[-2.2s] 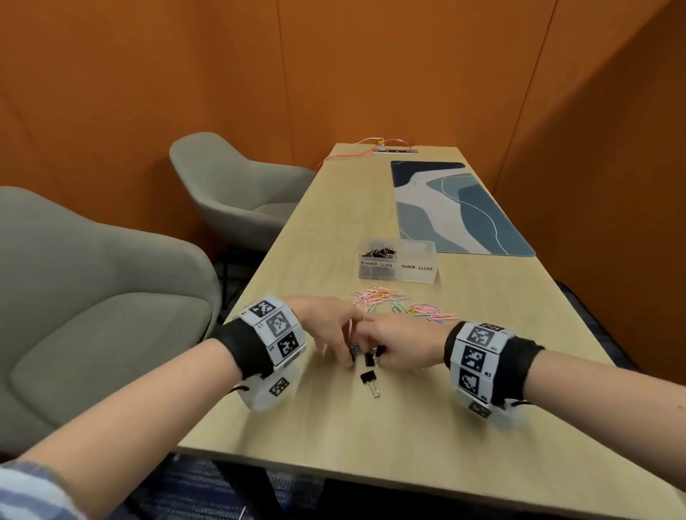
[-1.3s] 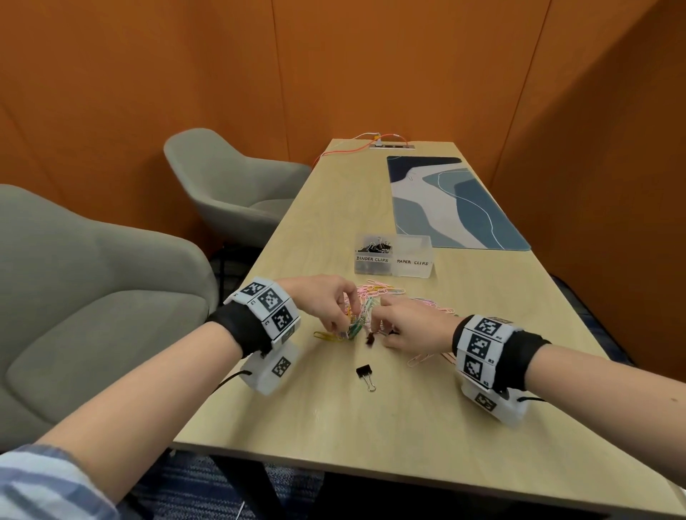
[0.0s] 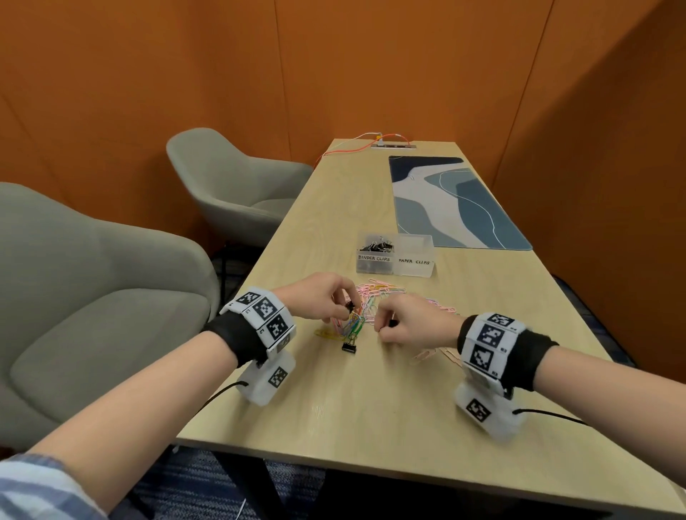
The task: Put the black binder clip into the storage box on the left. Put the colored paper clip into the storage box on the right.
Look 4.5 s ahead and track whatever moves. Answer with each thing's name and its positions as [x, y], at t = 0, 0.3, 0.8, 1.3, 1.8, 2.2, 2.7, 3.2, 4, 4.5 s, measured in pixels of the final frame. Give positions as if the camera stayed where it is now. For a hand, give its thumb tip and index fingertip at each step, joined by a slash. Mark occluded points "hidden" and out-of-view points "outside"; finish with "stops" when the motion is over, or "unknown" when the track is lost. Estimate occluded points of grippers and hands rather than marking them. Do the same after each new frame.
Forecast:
black binder clip: [392, 323] [381, 321] [394, 308] [407, 295] [391, 282] [379, 286] [379, 293] [404, 273] hidden hidden
black binder clip: [349, 307] [347, 297] [353, 290] [359, 284] [370, 273] [366, 279] [366, 265] [379, 242] hidden hidden
bunch of colored paper clips: [375, 297] [375, 297] [375, 297] [375, 297] [375, 297] [375, 297] [375, 297] [375, 297] [375, 297] [403, 285]
left hand: [346, 314]/[359, 308] [358, 304]/[354, 294] [342, 289]/[351, 293] [359, 279]/[357, 288] [371, 272]/[367, 275] [367, 279]/[363, 273] [369, 263]/[360, 257] [375, 234]/[378, 234] [354, 293]/[340, 282] [388, 323]/[369, 301]
right hand: [382, 330]/[379, 332] [369, 329]/[368, 335] [354, 345]/[351, 346] [405, 291]/[396, 295] [390, 279]/[384, 283] [381, 283]/[374, 286] [375, 294]/[369, 299] [400, 270]/[398, 272] [378, 227]/[373, 225] [422, 313]/[435, 285]

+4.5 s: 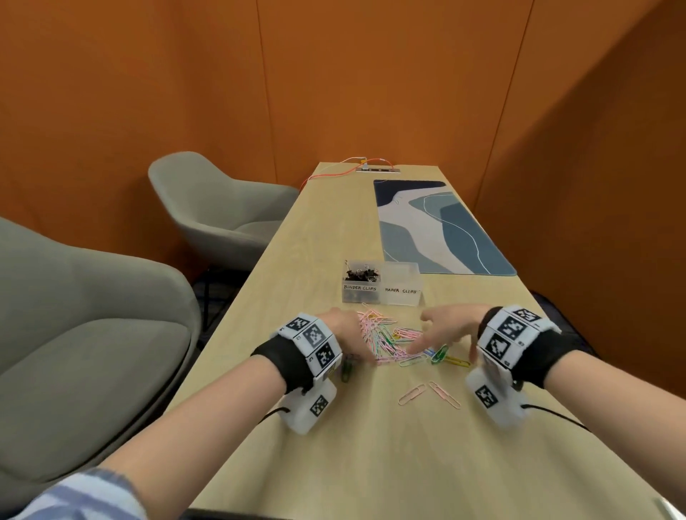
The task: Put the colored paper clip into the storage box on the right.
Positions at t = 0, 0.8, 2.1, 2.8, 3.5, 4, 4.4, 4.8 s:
bunch of colored paper clips: [388, 339] [382, 330] [381, 333] [381, 333] [381, 333] [372, 342] [380, 338] [386, 342]
small bunch of mostly pink paper clips: hidden hidden [406, 267] [395, 262] [400, 281] [400, 281] [400, 281] hidden
small bunch of pink paper clips: hidden hidden hidden hidden hidden hidden [390, 320] [400, 255]
left hand: [376, 359]/[355, 334] [364, 322]/[366, 320] [362, 308]/[365, 308] [384, 263]/[386, 262] [383, 265]/[381, 269] [353, 365]/[354, 328] [357, 332]/[359, 321] [371, 303]/[370, 301]
right hand: [409, 348]/[422, 316] [410, 328]/[401, 329] [410, 266]/[415, 274] [413, 255]/[400, 257] [397, 345]/[407, 321] [385, 342]/[375, 326] [396, 319]/[394, 320] [406, 259]/[406, 265]

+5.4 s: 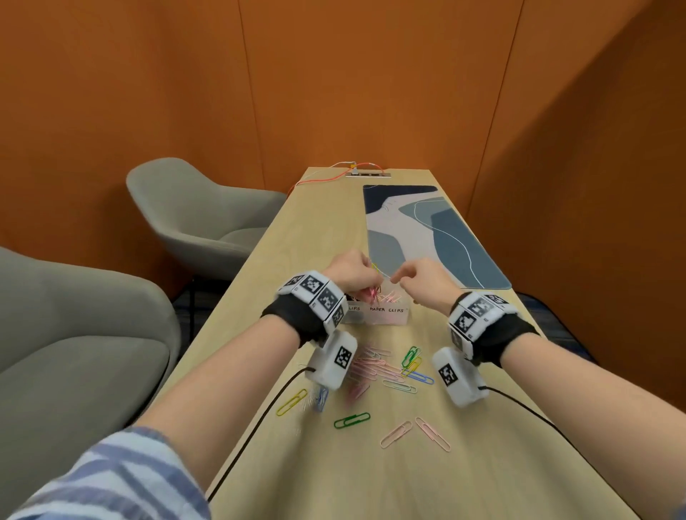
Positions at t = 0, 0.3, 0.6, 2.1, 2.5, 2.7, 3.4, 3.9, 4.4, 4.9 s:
left hand: [376, 283]/[375, 284] [386, 290]/[387, 291] [370, 279]/[378, 282] [331, 374]/[347, 344] [335, 352]/[358, 349] [335, 353]/[356, 345] [364, 318]/[364, 316] [360, 281]/[372, 284] [327, 414]/[285, 403] [369, 400]/[347, 353]
right hand: [407, 278]/[392, 282] [430, 305]/[411, 306] [427, 353]/[405, 334] [394, 284]/[389, 288] [372, 334]/[366, 325] [370, 351]/[358, 347] [398, 357]/[396, 358] [403, 278]/[401, 279] [398, 344]/[402, 341] [381, 397]/[385, 337]

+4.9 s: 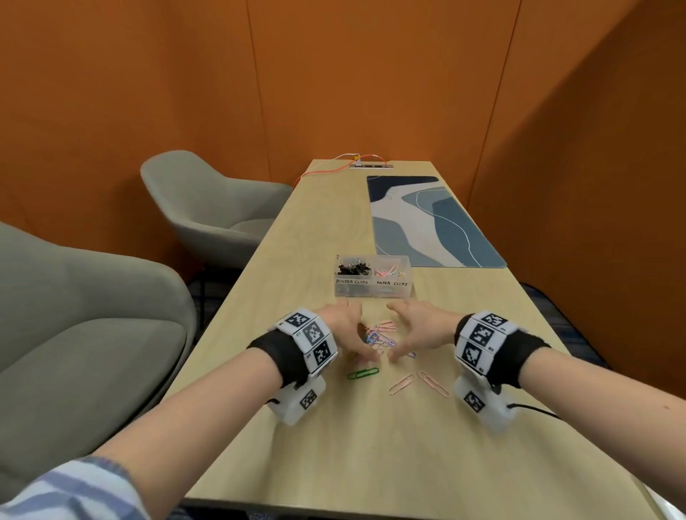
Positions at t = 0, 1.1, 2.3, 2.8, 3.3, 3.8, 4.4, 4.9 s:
bunch of colored paper clips: [379, 338] [381, 276] [388, 270] stops
blue paper clip: [413, 343] [413, 343] [387, 359] [386, 359] [404, 295] hidden hidden hidden
left hand: [378, 357]/[357, 321] [360, 295]/[359, 296] [374, 379]/[378, 335] [359, 339]/[365, 338] [356, 330]/[361, 325] [368, 275]/[371, 274] [365, 267]/[365, 272] [329, 334]/[337, 336]
right hand: [388, 356]/[391, 307] [404, 267]/[406, 278] [391, 400]/[386, 363] [390, 355]/[390, 351] [398, 292]/[399, 297] [408, 280]/[403, 285] [420, 364]/[423, 360] [408, 321]/[401, 325]

